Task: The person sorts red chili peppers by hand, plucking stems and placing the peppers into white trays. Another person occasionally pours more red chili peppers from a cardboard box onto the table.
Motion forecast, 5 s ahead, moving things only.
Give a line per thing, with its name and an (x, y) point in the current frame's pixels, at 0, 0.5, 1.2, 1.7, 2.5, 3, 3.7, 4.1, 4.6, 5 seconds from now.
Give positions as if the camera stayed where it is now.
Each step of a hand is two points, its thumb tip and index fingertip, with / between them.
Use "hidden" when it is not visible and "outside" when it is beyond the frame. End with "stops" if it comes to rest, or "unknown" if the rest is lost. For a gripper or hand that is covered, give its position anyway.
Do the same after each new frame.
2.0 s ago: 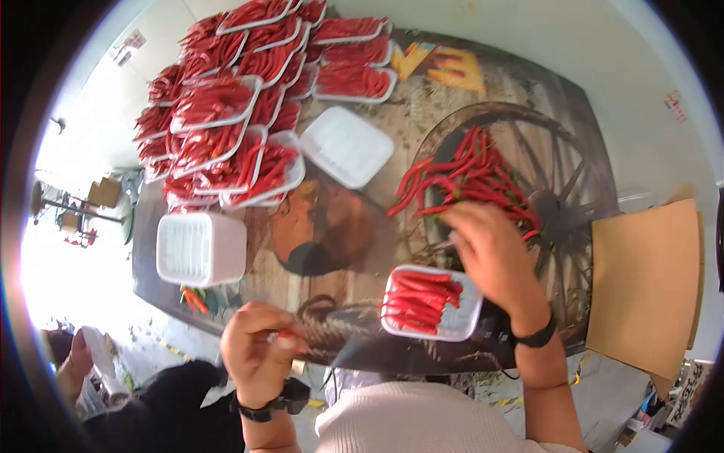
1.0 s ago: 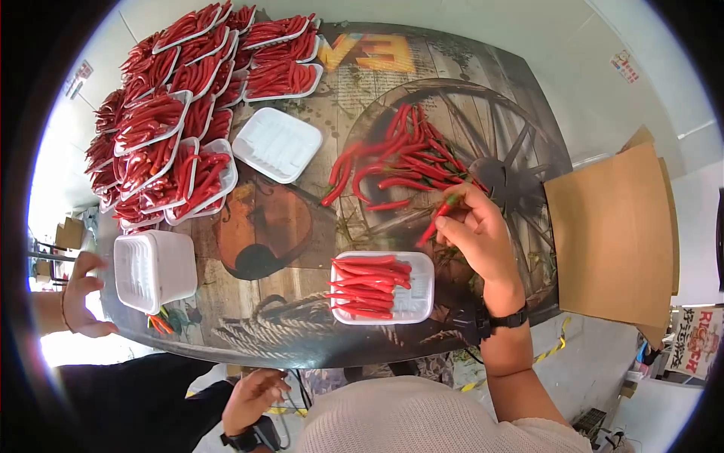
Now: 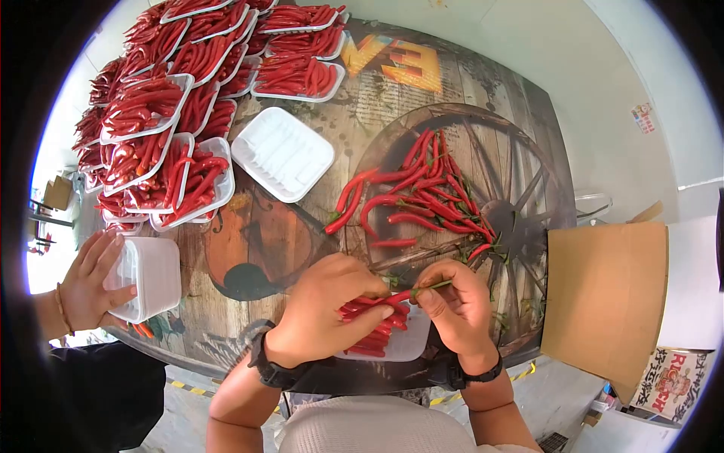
red chili pepper: (390, 299) (391, 315) (373, 304) hidden hidden hidden hidden hidden hidden hidden
short red chili pepper: (393, 243) (393, 243) (393, 243) (405, 239) (380, 295) (378, 293) hidden hidden hidden hidden
arched red chili pepper: (414, 219) (414, 219) (414, 219) (414, 219) (414, 219) (414, 219) (418, 258) (421, 288) (374, 321) hidden
left hand: (381, 313)/(379, 295) (382, 322)/(383, 305) (375, 319)/(371, 304) (376, 310)/(376, 294) (378, 307)/(371, 293) (370, 307)/(367, 294) (369, 337)/(369, 319) (345, 266)/(343, 260) (337, 259)/(334, 247) (354, 270)/(351, 261)
right hand: (414, 296)/(418, 282) (430, 299)/(414, 303) (475, 253)/(476, 247) (426, 255)/(426, 238) (399, 297)/(405, 283) (425, 274)/(418, 286) (413, 235)/(409, 219) (434, 290)/(438, 277) (389, 326)/(398, 314) (408, 217)/(413, 198)

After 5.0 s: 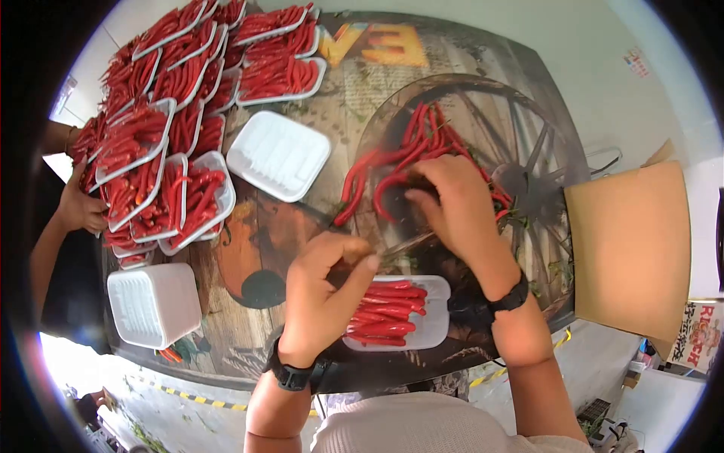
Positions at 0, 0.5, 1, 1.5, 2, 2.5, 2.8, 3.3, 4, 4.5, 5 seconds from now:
white tray partly filled with chilies: (396, 313) (396, 313) (396, 313) (396, 313) (396, 313) (396, 313) (396, 313) (405, 314) (349, 340) (414, 299) (417, 297)
long hooked red chili pepper: (386, 183) (402, 234) (388, 273) (376, 279) (365, 321) hidden hidden hidden hidden hidden hidden
left hand: (368, 258)/(364, 249) (374, 262)/(353, 230) (394, 284)/(384, 270) (377, 292)/(373, 279) (387, 337)/(394, 320) (390, 354)/(404, 341) (399, 337)/(404, 317) (391, 361)/(421, 293) (331, 374)/(348, 313) (392, 342)/(420, 275) (392, 346)/(418, 259)
right hand: (416, 195)/(417, 174) (423, 239)/(429, 226) (415, 278)/(430, 263) (428, 278)/(415, 281) (414, 257)/(416, 239) (397, 261)/(392, 251) (480, 271)/(481, 261) (453, 268)/(462, 230) (381, 276)/(381, 263) (515, 311)/(518, 304) (494, 322)/(498, 308)

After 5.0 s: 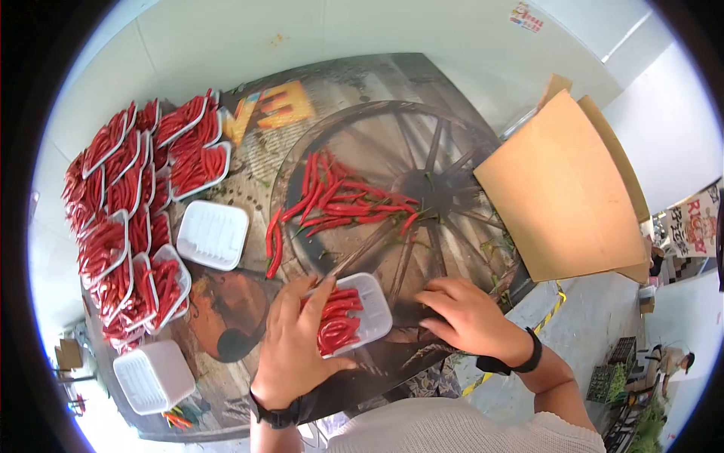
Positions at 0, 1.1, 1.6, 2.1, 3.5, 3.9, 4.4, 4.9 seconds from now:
red chili pepper: hidden (333, 223) (318, 296) (307, 293) hidden hidden hidden hidden
red chili pepper: hidden hidden hidden hidden hidden hidden (324, 302) (312, 320)
left hand: (344, 363)/(330, 285) (313, 304)/(302, 288) (318, 307)/(302, 291) (309, 303)/(294, 291) (326, 317)/(313, 300) (323, 315)/(310, 301) (336, 325)/(313, 303) (324, 318)/(314, 310)
right hand: (428, 317)/(426, 303) (361, 225)/(360, 212) (325, 302)/(323, 285) (330, 288)/(343, 275) (370, 232)/(371, 220) (375, 242)/(372, 228) (333, 295)/(336, 280) (338, 287)/(344, 289)

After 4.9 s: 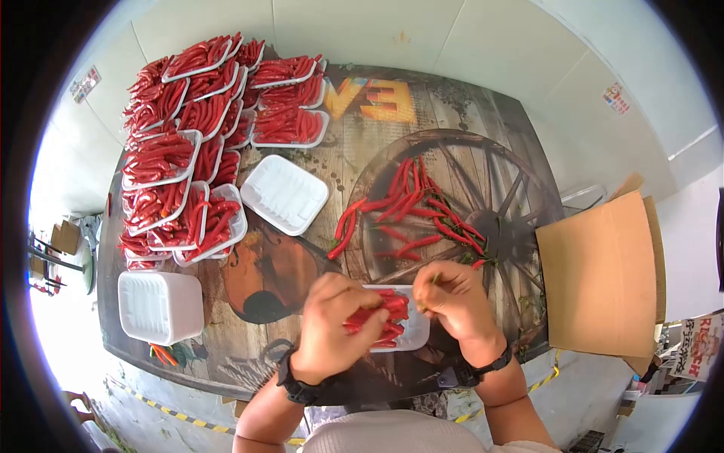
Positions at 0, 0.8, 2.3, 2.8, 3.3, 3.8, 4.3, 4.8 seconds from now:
thick red chili pepper: hidden hidden (414, 234) (378, 305) (382, 305) (379, 294) hidden hidden
red chili pepper: hidden hidden hidden hidden hidden hidden (456, 232) (405, 270)
left hand: (379, 316)/(374, 306) (392, 323)/(387, 307) (362, 295)/(357, 288) (380, 316)/(376, 293) (384, 316)/(376, 298) (368, 289)/(363, 280) (371, 293)/(364, 283) (374, 300)/(366, 285)
right hand: (411, 293)/(413, 296) (430, 314)/(426, 297) (437, 240)/(435, 224) (397, 308)/(404, 292) (416, 291)/(417, 288) (401, 300)/(403, 290) (464, 243)/(470, 234) (418, 292)/(426, 285)

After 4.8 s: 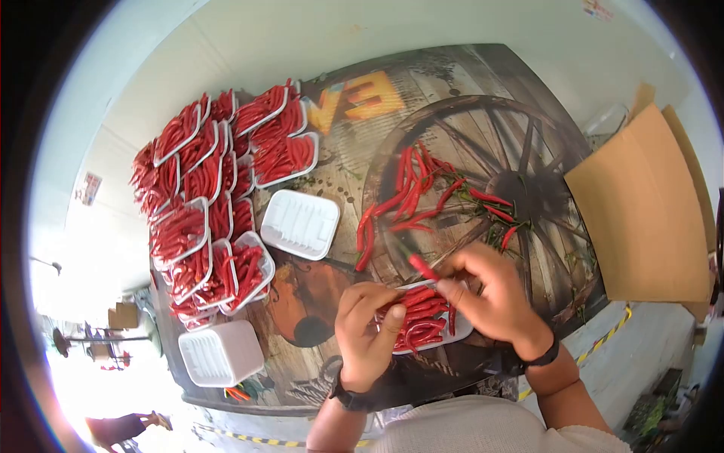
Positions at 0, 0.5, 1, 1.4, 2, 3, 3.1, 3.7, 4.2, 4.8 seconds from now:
red chili pepper: (423, 267) (405, 316) (398, 334) (392, 324) (397, 318) hidden hidden hidden hidden hidden
small curved red chili pepper: (508, 238) (508, 238) (508, 238) (508, 238) (508, 238) (481, 272) (437, 308) (422, 327) (423, 325) (422, 332)
left hand: (401, 304)/(391, 291) (408, 326)/(404, 315) (413, 332)/(408, 323) (410, 331)/(402, 311) (400, 314)/(389, 306) (413, 319)/(394, 301) (424, 331)/(406, 304) (424, 336)/(414, 321) (423, 331)/(413, 320) (422, 337)/(419, 324)
right hand: (441, 287)/(448, 277) (411, 313)/(417, 300) (420, 316)/(422, 311) (645, 365)/(615, 376) (433, 325)/(434, 312) (496, 272)/(495, 260) (458, 303)/(455, 291) (436, 328)/(448, 311) (438, 319)/(448, 313) (629, 295)/(595, 358)

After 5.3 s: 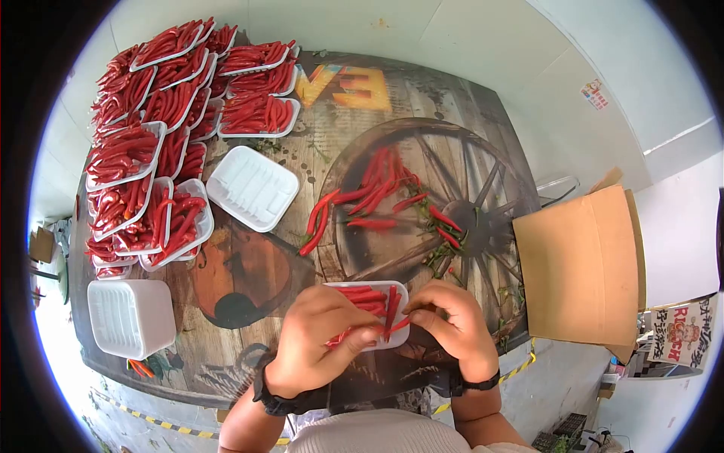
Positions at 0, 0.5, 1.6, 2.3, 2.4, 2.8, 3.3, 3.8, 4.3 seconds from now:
small curved red chili pepper: (399, 325) (399, 305) hidden hidden hidden hidden hidden hidden hidden
pair of red chili peppers: (447, 228) (445, 225) (339, 297) (340, 304) (359, 315) (375, 342) (359, 330) (371, 336) (374, 333)
left hand: (378, 339)/(375, 325) (363, 317)/(356, 309) (342, 307)/(340, 287) (339, 314)/(346, 297) (355, 324)/(355, 307) (370, 352)/(367, 340) (361, 335)/(356, 327) (369, 344)/(365, 338) (369, 345)/(374, 303)
right hand: (410, 314)/(410, 303) (453, 240)/(459, 235) (362, 304)/(366, 285) (370, 328)/(380, 302) (372, 321)/(378, 297) (395, 324)/(379, 327) (376, 319)/(367, 307) (384, 320)/(374, 322) (419, 369)/(411, 337)

